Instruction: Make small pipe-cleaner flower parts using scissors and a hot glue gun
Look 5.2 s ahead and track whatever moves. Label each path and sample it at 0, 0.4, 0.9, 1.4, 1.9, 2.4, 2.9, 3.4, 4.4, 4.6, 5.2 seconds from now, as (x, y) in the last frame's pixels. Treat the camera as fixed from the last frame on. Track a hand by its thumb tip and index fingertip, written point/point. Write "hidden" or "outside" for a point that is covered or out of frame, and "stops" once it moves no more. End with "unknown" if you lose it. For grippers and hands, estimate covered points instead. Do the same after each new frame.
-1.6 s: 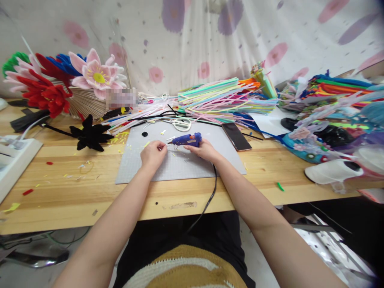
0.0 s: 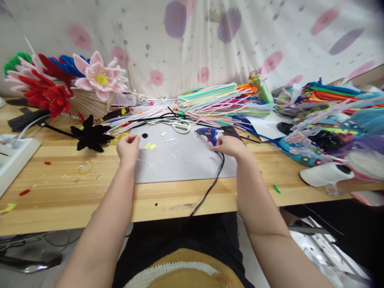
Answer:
small yellow strip: (153, 146) (153, 146) (153, 146) (150, 143) (175, 147) (175, 151) (173, 152) stops
thin white stick: hidden hidden hidden hidden (162, 144) (169, 150) stops
left hand: (139, 136)/(139, 137) (136, 136)/(135, 136) (135, 134)/(135, 134) (134, 134)/(133, 135) (162, 145)/(160, 145) (168, 152)/(170, 153) (168, 152)/(169, 153) (168, 152)/(170, 153) (165, 154)/(170, 147) (166, 154)/(169, 148) (167, 154)/(168, 154)
right hand: (208, 149)/(216, 148) (157, 142)/(155, 138) (153, 139)/(150, 134) (152, 143)/(147, 137) (177, 145)/(176, 135) (176, 149)/(176, 141) (175, 149)/(172, 143) stops

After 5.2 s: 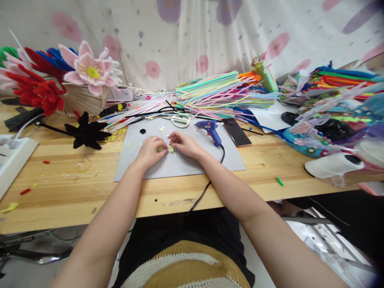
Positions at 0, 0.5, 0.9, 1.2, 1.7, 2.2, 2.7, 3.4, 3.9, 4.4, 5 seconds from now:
small yellow strip: (171, 149) (171, 147) (173, 144) (172, 144) (178, 133) (173, 137) (171, 140) stops
thin white stick: (168, 147) (167, 147) (169, 145) (169, 144) (173, 137) (170, 139) (168, 141) hidden hidden (166, 139) (167, 140)
left hand: (166, 150)/(167, 150) (165, 150)/(168, 143) (169, 151)/(168, 141) (171, 151)/(169, 142) (170, 144)/(162, 137) (169, 142)/(158, 135) (172, 143)/(161, 136) (172, 143)/(162, 136) (171, 142)/(166, 136) (167, 138)/(165, 138) (169, 139)/(168, 138)
right hand: (173, 146)/(169, 140) (172, 144)/(170, 137) (173, 142)/(173, 134) (173, 141)/(173, 133) (180, 132)/(185, 128) (177, 136)/(183, 132) (172, 138)/(177, 134) (169, 140)/(176, 132) stops

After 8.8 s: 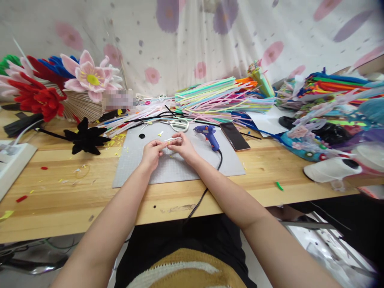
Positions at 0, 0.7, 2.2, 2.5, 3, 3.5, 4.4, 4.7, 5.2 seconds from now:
blue hot glue gun: (208, 132) (208, 132) (208, 132) (208, 132) (208, 132) (208, 132) (193, 137) (191, 139) (191, 139)
left hand: (170, 143)/(162, 147) (171, 142)/(169, 143) (171, 142)/(166, 146) (170, 143)/(165, 147) (170, 143)/(169, 145) (164, 140)/(162, 143) (168, 143)/(165, 145) stops
right hand: (168, 147)/(174, 138) (169, 145)/(176, 137) (166, 148)/(172, 139) (167, 147)/(172, 139) (169, 147)/(174, 139) (204, 143)/(206, 144) (189, 143)/(194, 149) (187, 145)/(193, 151) (187, 146)/(193, 151)

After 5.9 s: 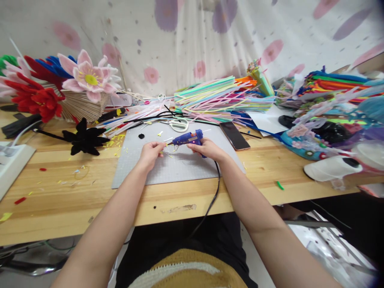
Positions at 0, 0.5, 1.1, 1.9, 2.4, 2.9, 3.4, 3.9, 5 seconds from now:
blue hot glue gun: (190, 138) (191, 138) (190, 140) (217, 128) (211, 130) stops
left hand: (168, 143)/(165, 147) (169, 144)/(166, 147) (168, 144)/(165, 146) (166, 140)/(161, 143) (163, 141)/(158, 143) (165, 142)/(161, 144) (168, 140)/(168, 142) (169, 140)/(165, 144) (167, 140)/(163, 143)
right hand: (187, 145)/(193, 150) (187, 145)/(193, 150) (187, 147)/(193, 151) (210, 132)/(215, 139) (208, 139)/(216, 137) (165, 147)/(171, 138) (166, 145)/(173, 138) (161, 148)/(169, 139) (174, 144)/(178, 134)

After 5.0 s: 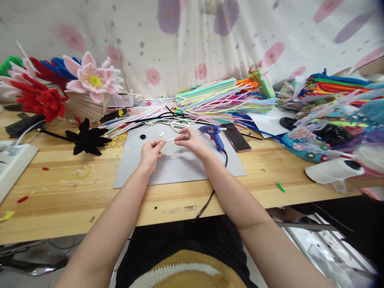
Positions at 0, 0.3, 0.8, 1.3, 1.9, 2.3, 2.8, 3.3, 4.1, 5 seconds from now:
small yellow strip: (166, 142) (168, 143) (162, 134) stops
small yellow strip: (160, 154) (160, 154) (160, 154) (160, 154) (160, 154) (160, 154) (160, 154) (160, 154) (160, 154) (162, 145)
thin white stick: (164, 142) (166, 144) (159, 135) stops
left hand: (169, 141)/(164, 144) (169, 142)/(166, 145) (159, 135)/(158, 138) (172, 141)/(170, 142) (163, 137)/(164, 140) (150, 140)/(153, 144) (149, 139)/(149, 141) (146, 138)/(145, 140) (162, 153)/(160, 151) (162, 143)/(159, 144)
right hand: (175, 144)/(179, 135) (176, 153)/(175, 144) (178, 143)/(176, 137) (179, 140)/(178, 134) (171, 158)/(169, 149) (173, 157)/(169, 150) (175, 155)/(170, 150) (176, 145)/(172, 141) (174, 146)/(172, 141) (161, 149)/(166, 138)

